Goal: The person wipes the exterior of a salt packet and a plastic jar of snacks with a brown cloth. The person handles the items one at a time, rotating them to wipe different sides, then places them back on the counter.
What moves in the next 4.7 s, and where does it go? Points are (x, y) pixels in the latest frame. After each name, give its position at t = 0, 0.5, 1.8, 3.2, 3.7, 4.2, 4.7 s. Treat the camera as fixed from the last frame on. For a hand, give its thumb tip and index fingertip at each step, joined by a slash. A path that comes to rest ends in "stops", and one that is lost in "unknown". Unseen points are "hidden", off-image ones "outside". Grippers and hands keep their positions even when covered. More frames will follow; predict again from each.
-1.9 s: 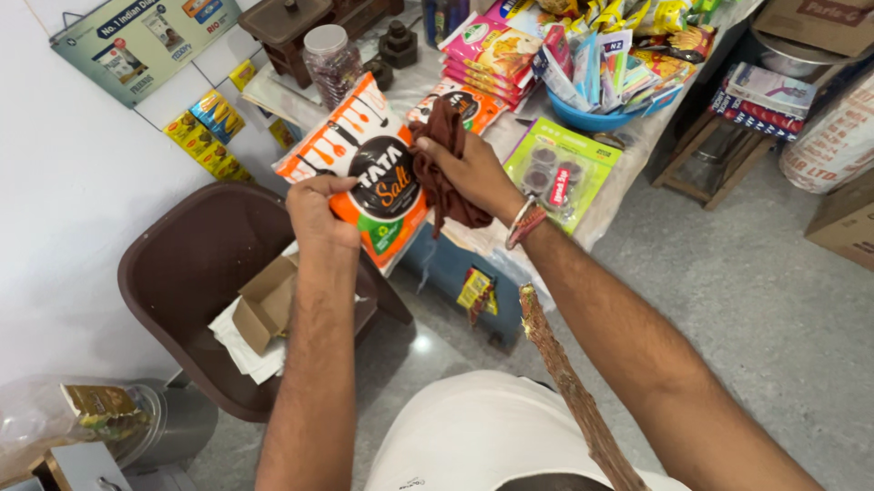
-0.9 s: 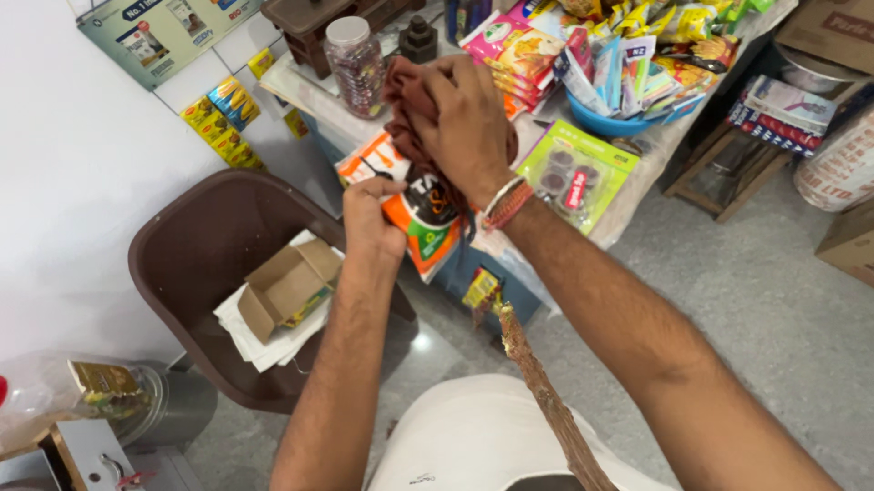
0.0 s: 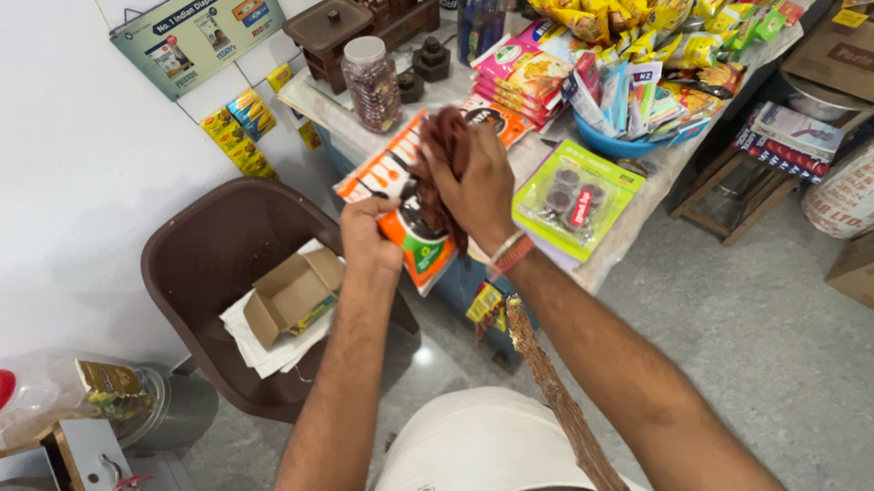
orange and white Tata Salt packet: (410, 202) (381, 156) (399, 171) (387, 152) (388, 159) (399, 180) (404, 171)
brown cloth: (441, 166) (428, 215) (492, 138) (386, 237) (479, 117) (484, 140) (487, 159)
left hand: (391, 199)/(385, 174) (364, 183)/(360, 158) (344, 164)/(379, 148) (344, 174)/(391, 170) (363, 182)/(379, 156) (395, 212)/(396, 180) (370, 178)/(384, 150)
right hand: (430, 152)/(455, 138) (411, 229)/(445, 198) (468, 143)/(471, 103) (394, 244)/(384, 211) (495, 92)/(494, 78) (477, 117)/(484, 98) (462, 124)/(455, 123)

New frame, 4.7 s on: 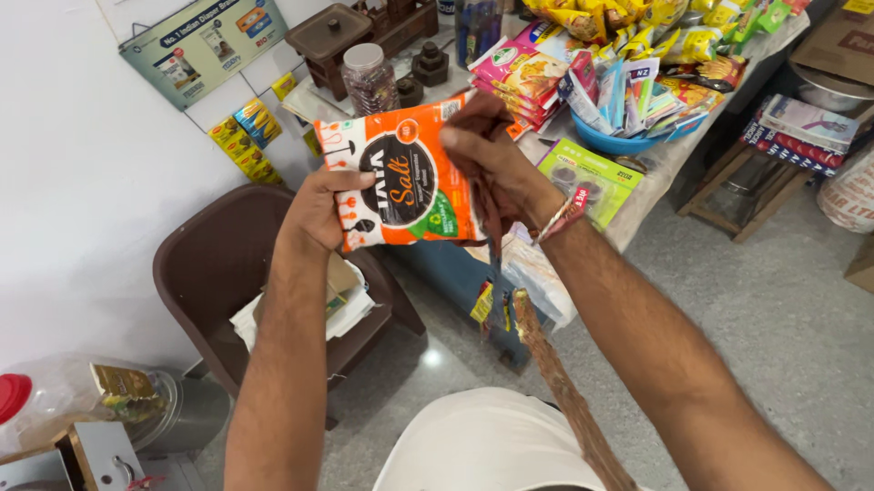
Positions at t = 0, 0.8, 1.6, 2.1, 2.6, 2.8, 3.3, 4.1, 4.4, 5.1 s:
orange and white Tata Salt packet: (400, 175) (416, 166) (387, 179) (390, 170) (373, 171) (374, 172) (419, 200) (419, 214) (412, 212) (376, 210)
brown cloth: (481, 161) (409, 214) (399, 220) (408, 217) (463, 169) (418, 167) (382, 128) (418, 117) (363, 193) (446, 190)
left hand: (367, 182)/(382, 155) (349, 170)/(412, 153) (314, 170)/(398, 141) (322, 154)/(381, 125) (317, 160)/(353, 133) (321, 162)/(371, 134) (410, 195)/(424, 169) (409, 215)/(421, 184) (382, 199)/(411, 183) (349, 194)/(376, 175)
right hand: (455, 128)/(449, 127) (391, 226)/(384, 182) (402, 240)/(370, 232) (399, 235)/(376, 197) (456, 157)/(431, 129) (418, 176)/(403, 137) (379, 138)/(372, 101) (422, 124)/(426, 101) (372, 197)/(373, 155) (446, 189)/(453, 166)

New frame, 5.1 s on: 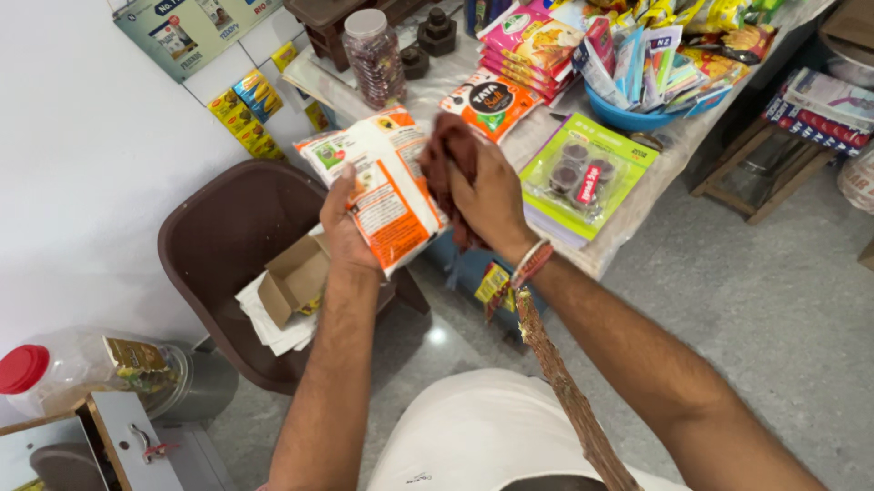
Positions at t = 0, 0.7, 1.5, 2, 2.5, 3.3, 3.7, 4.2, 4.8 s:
orange and white Tata Salt packet: (376, 188) (377, 190) (392, 192) (355, 183) (342, 181) (395, 162) (411, 151) (412, 177) (435, 195)
brown cloth: (449, 166) (389, 240) (358, 201) (393, 152) (406, 172) (468, 160) (390, 206) (427, 141) (449, 109)
left hand: (346, 171)/(374, 150) (303, 185)/(365, 151) (324, 177)/(365, 145) (331, 162)/(362, 145) (298, 167)/(334, 135) (344, 130)/(383, 123) (350, 164)/(403, 143) (375, 134)/(435, 109) (385, 160)/(441, 141)
right hand: (450, 166)/(457, 141) (382, 271)/(366, 227) (352, 214)/(333, 177) (401, 170)/(418, 155) (418, 181)/(421, 151) (450, 160)/(446, 122) (389, 220)/(396, 157) (432, 143)/(445, 91) (457, 112)/(459, 84)

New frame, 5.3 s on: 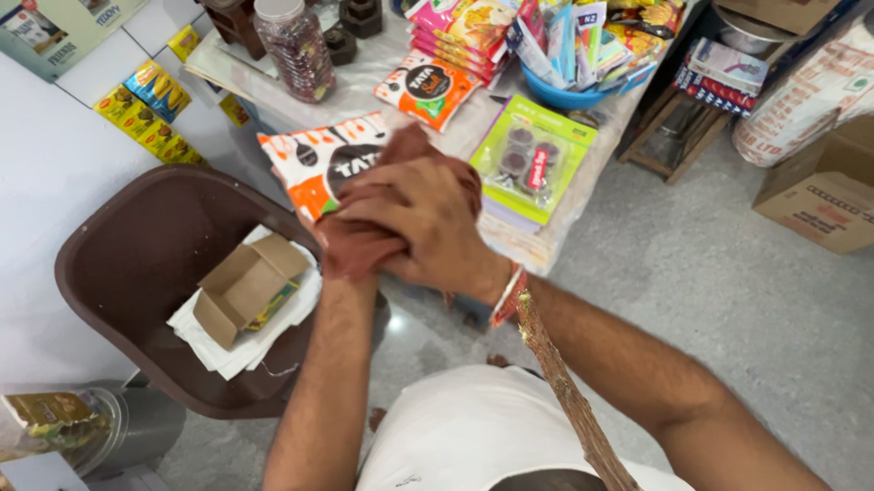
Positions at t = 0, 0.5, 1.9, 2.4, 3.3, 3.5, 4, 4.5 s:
orange and white Tata Salt packet: (341, 177) (332, 170) (423, 83) (436, 103) (438, 95) stops
brown cloth: (386, 211) (418, 261) (467, 101) (466, 87) (406, 127) (406, 135) stops
left hand: (338, 153)/(401, 138) (294, 151)/(349, 128) (416, 70)/(423, 81) (430, 91)/(417, 89) (413, 88)/(416, 93) (411, 87)/(416, 92) (411, 92)/(417, 96) (443, 124)/(437, 76)
right hand: (376, 242)/(361, 204) (429, 189)/(405, 189) (464, 107)/(469, 108) (473, 116)/(486, 101) (411, 170)/(409, 145) (419, 127)/(427, 108) (411, 112)/(428, 73) (423, 125)/(445, 76)

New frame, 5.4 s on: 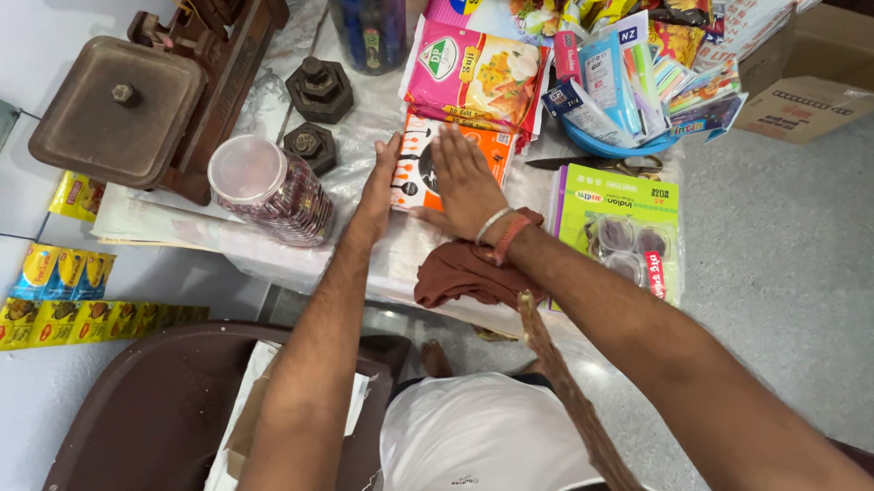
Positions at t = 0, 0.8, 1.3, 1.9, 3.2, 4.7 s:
brown cloth: (475, 273) (475, 273) (468, 274) (467, 262) outside outside
left hand: (379, 146)/(402, 135) (399, 151)/(405, 135) (395, 159)/(393, 145) (456, 270)/(445, 244) (431, 484)/(411, 435) outside
right hand: (411, 209)/(438, 139) (445, 194)/(473, 129) (485, 280)/(467, 244) (465, 281)/(459, 240) (462, 466)/(422, 408) outside

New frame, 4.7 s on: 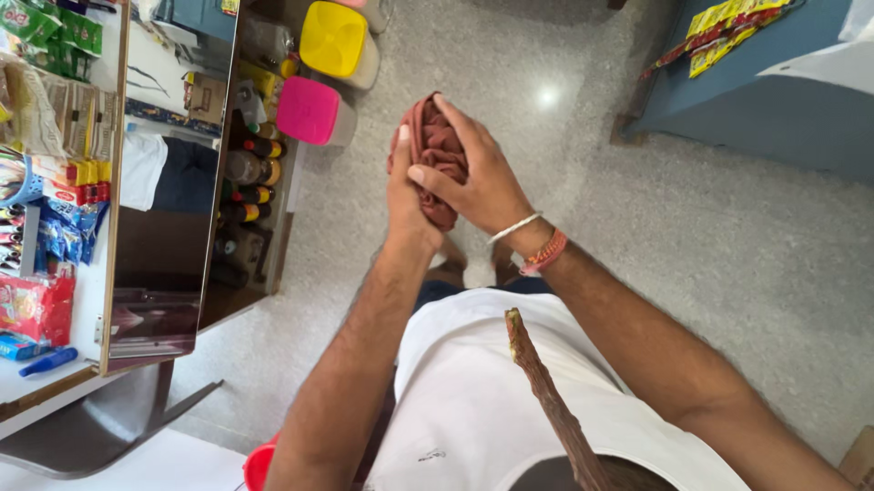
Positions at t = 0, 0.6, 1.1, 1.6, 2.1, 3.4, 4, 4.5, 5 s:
brown cloth: (436, 160) (345, 221) (353, 260) (373, 263) (372, 269) (425, 330) (528, 341) (635, 243) (843, 126)
clear plastic snack jar: (250, 169) (250, 169) (250, 169) (287, 214) (268, 220) (403, 302) (528, 344) (715, 195) outside
left hand: (400, 131)/(429, 113) (317, 198)/(323, 187) (332, 242)/(337, 240) (295, 224)/(272, 233) (271, 216)/(243, 224) (415, 328)/(383, 317) (535, 369)/(528, 326) (720, 225)/(776, 119) outside
right hand: (413, 174)/(441, 97) (330, 213)/(347, 181) (351, 261)/(358, 238) (372, 264)/(380, 246) (372, 270)/(379, 252) (419, 328)/(443, 308) (540, 348)/(575, 324) (656, 247)/(717, 221) outside

